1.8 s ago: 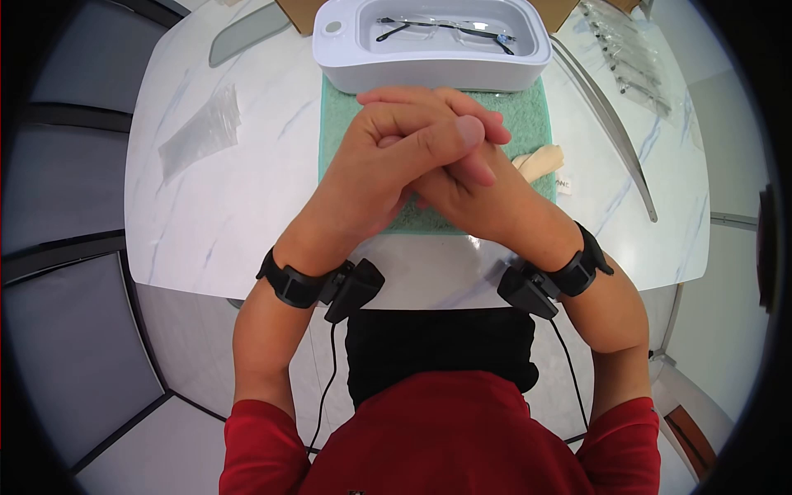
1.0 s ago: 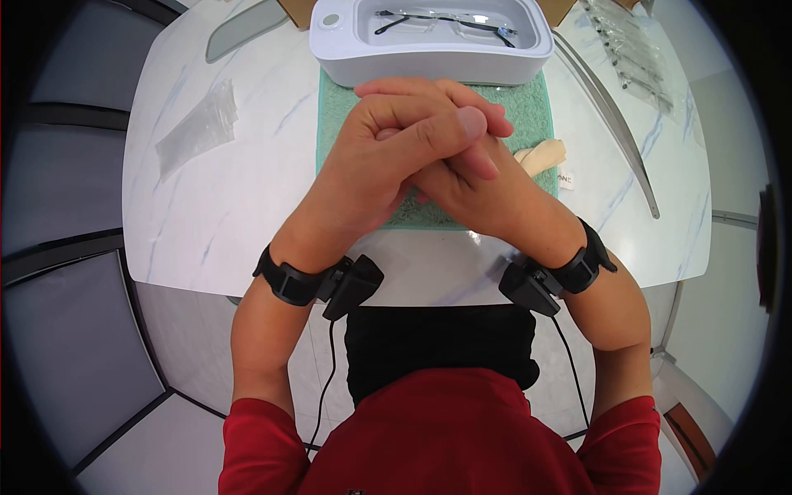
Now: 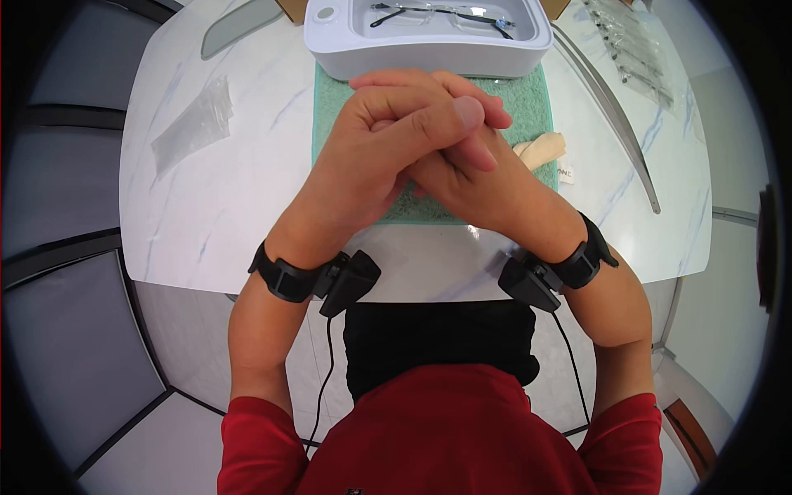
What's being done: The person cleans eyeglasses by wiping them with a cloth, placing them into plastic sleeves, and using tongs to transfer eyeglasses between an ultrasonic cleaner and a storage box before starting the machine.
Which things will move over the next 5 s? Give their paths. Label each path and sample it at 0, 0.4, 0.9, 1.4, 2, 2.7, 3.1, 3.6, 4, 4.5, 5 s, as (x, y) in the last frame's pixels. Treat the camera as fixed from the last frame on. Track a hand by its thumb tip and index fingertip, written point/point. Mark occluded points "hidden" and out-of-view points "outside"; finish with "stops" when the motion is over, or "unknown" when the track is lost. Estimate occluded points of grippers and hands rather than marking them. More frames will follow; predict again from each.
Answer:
left hand: (456, 102)/(469, 176) (454, 102)/(463, 172) (463, 103)/(470, 164) (458, 101)/(471, 160) (438, 90)/(453, 165) (437, 89)/(452, 165) (439, 86)/(454, 162) (441, 88)/(455, 164) (456, 94)/(467, 162) (459, 100)/(482, 161) (438, 88)/(457, 163)
right hand: (384, 149)/(363, 111) (387, 149)/(367, 112) (388, 149)/(369, 113) (389, 148)/(374, 118) (391, 147)/(382, 133) (391, 146)/(381, 125) (392, 146)/(379, 123) (390, 144)/(372, 115) (389, 144)/(374, 115) (387, 142)/(376, 113) (393, 146)/(382, 125)

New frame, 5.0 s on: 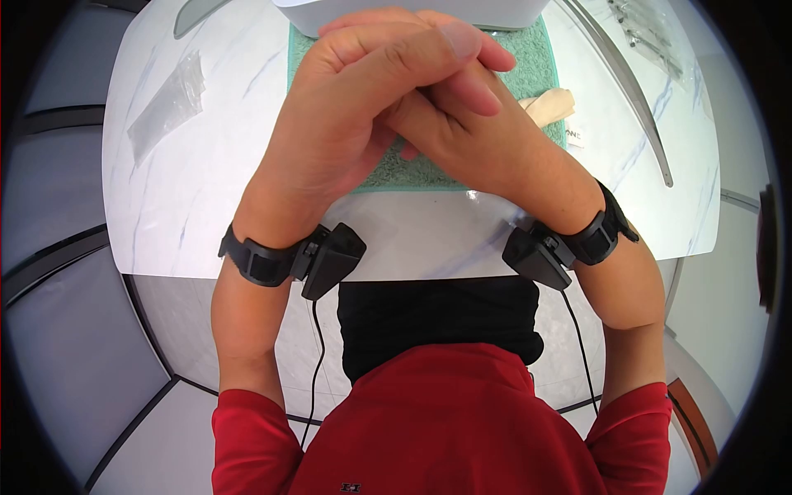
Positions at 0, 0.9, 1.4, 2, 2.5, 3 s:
left hand: (421, 21)/(449, 113) (441, 27)/(477, 104) (451, 25)/(483, 99) (455, 9)/(492, 80) (471, 8)/(505, 63) outside/(500, 51)
right hand: (371, 97)/(358, 76) (371, 92)/(373, 97) (382, 92)/(373, 97) (380, 94)/(360, 72) (389, 89)/(375, 74) (384, 81)/(371, 66)

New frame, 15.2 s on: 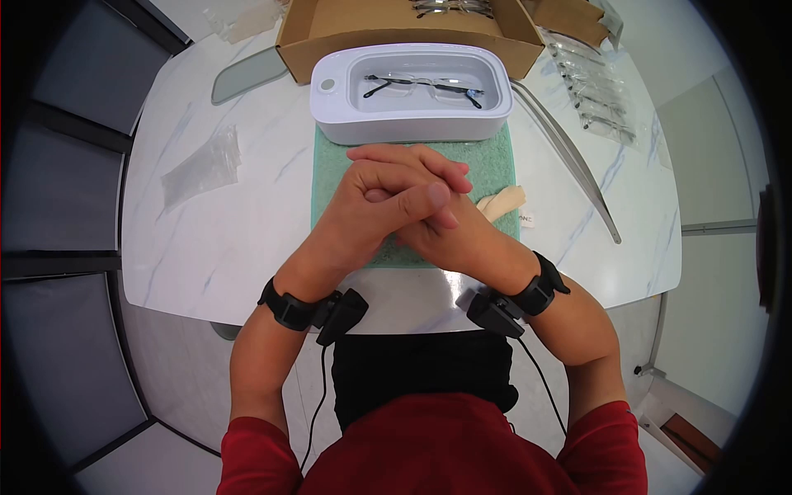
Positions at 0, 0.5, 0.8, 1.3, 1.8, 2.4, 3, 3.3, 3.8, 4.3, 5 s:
left hand: (444, 197)/(448, 222) (444, 197)/(448, 222) (442, 198)/(447, 222) (444, 198)/(449, 223) (434, 229)/(434, 250) (412, 253)/(416, 262) (431, 232)/(429, 256) (434, 232)/(428, 253) (434, 235)/(428, 253) (428, 250)/(423, 261) (414, 337)/(443, 320)

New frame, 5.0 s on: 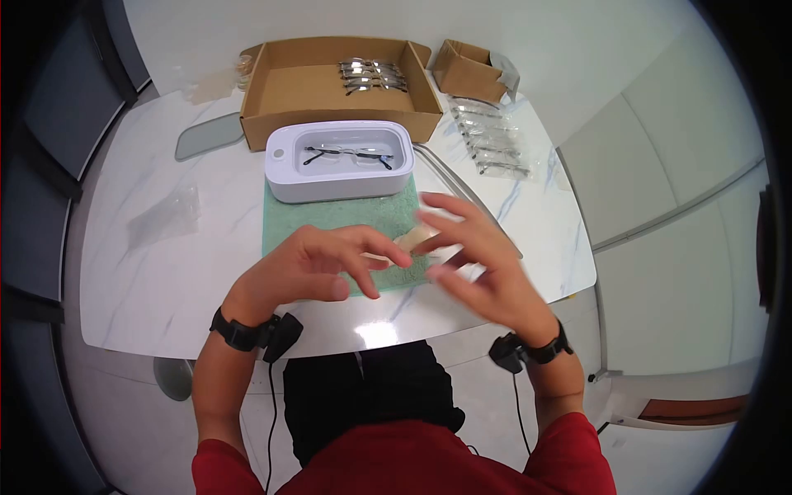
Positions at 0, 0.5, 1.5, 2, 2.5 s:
long metal tongs: (469, 196) (460, 191) (456, 154) (454, 185) (440, 183)
left hand: (352, 305)/(371, 298) (397, 315)/(398, 280) (349, 320)/(342, 262) (282, 210)/(274, 154) (285, 206)/(275, 161)
right hand: (435, 270)/(422, 213) (471, 227)/(483, 190) (495, 208)/(498, 186) (476, 227)/(480, 206) (468, 233)/(471, 214)

